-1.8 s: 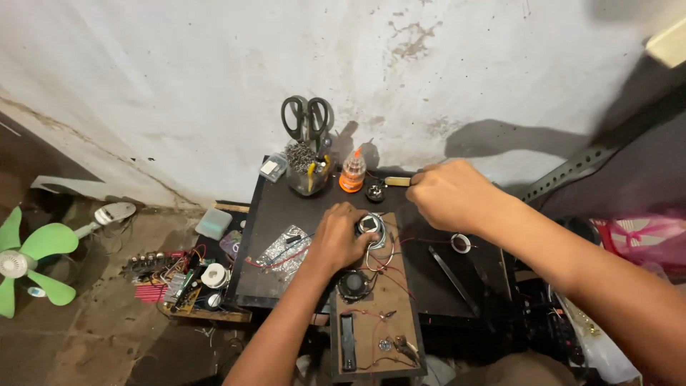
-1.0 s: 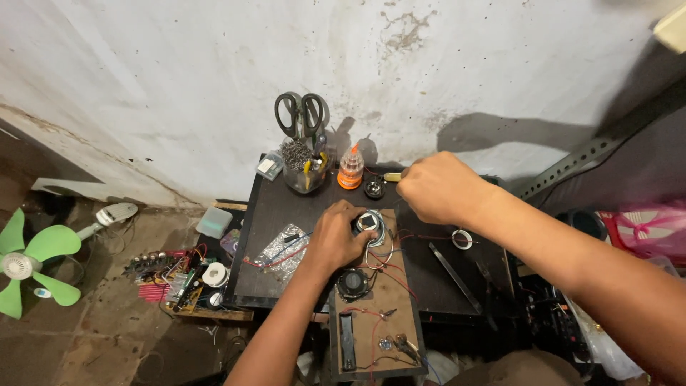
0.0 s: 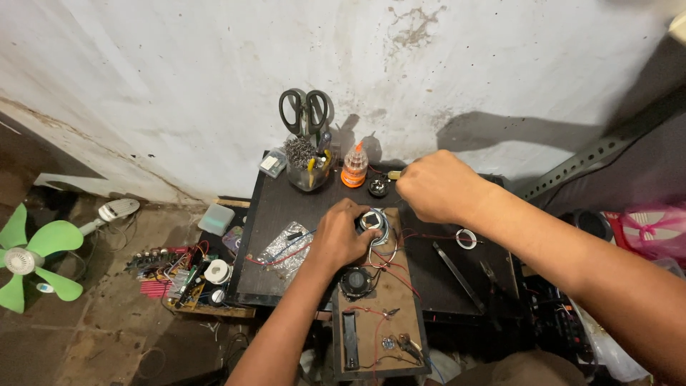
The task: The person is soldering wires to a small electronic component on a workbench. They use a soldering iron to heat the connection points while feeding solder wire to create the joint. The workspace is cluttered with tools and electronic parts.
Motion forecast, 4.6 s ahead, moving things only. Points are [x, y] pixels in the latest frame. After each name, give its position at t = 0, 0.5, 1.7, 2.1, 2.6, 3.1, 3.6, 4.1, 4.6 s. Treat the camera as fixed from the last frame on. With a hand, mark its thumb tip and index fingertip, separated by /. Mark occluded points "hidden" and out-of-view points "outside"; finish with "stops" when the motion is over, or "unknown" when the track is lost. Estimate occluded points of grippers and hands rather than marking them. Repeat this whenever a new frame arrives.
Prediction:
soldering iron: [392, 182] [387, 183] [376, 181] [375, 190] [376, 183] [377, 190] [376, 192] [379, 186] hidden
left hand: [375, 234]/[367, 210] [375, 233]/[367, 210] [385, 206]/[385, 191] [381, 196]/[384, 200] [381, 199]/[386, 202] [380, 203]/[386, 206] [380, 203]/[383, 206] [376, 210]/[385, 204] [375, 236]/[368, 212]
right hand: [414, 190]/[421, 197] [413, 193]/[417, 198] [401, 175]/[395, 173] [381, 191]/[395, 183] [392, 185]/[402, 177] [392, 188]/[401, 190] [387, 194]/[401, 189] [394, 188]/[405, 186] [400, 164]/[407, 174]

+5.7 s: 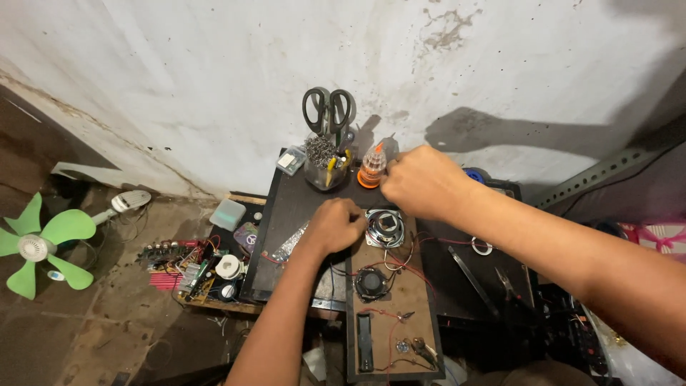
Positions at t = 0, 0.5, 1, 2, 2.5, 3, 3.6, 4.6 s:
left hand: [362, 222]/[363, 221] [359, 215]/[363, 208] [359, 214]/[364, 208] [363, 228]/[367, 217] [373, 237]/[367, 219] [372, 231]/[363, 218] [361, 214]/[356, 209] [357, 212]/[360, 217]
right hand: [400, 185]/[403, 191] [396, 183]/[401, 193] [391, 186]/[397, 196] [375, 189]/[382, 196] [373, 189]/[374, 191] [375, 191]/[375, 189] [376, 202]/[388, 209] [379, 195]/[378, 194]

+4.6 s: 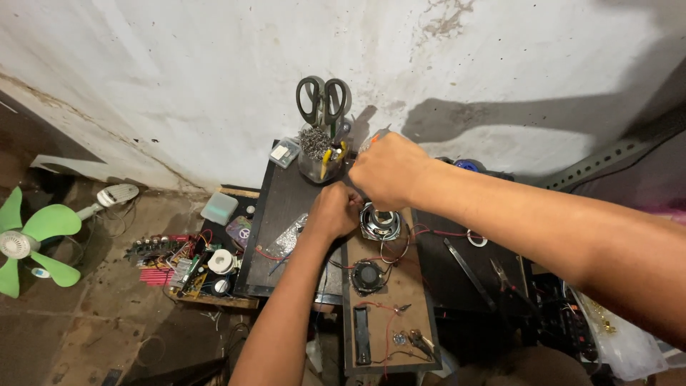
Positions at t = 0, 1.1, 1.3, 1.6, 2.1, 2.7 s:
soldering iron: [361, 197] [442, 233] [448, 235] [450, 238] [445, 236] hidden
left hand: [353, 204]/[357, 209] [442, 256]/[432, 228] [453, 265]/[440, 225] [454, 271]/[437, 227] [458, 262]/[435, 224] [449, 274]/[425, 228]
right hand: [377, 187]/[375, 186] [465, 233]/[464, 229] [466, 238]/[462, 235] [465, 238]/[466, 238] [461, 234]/[467, 237] [443, 252]/[452, 249]

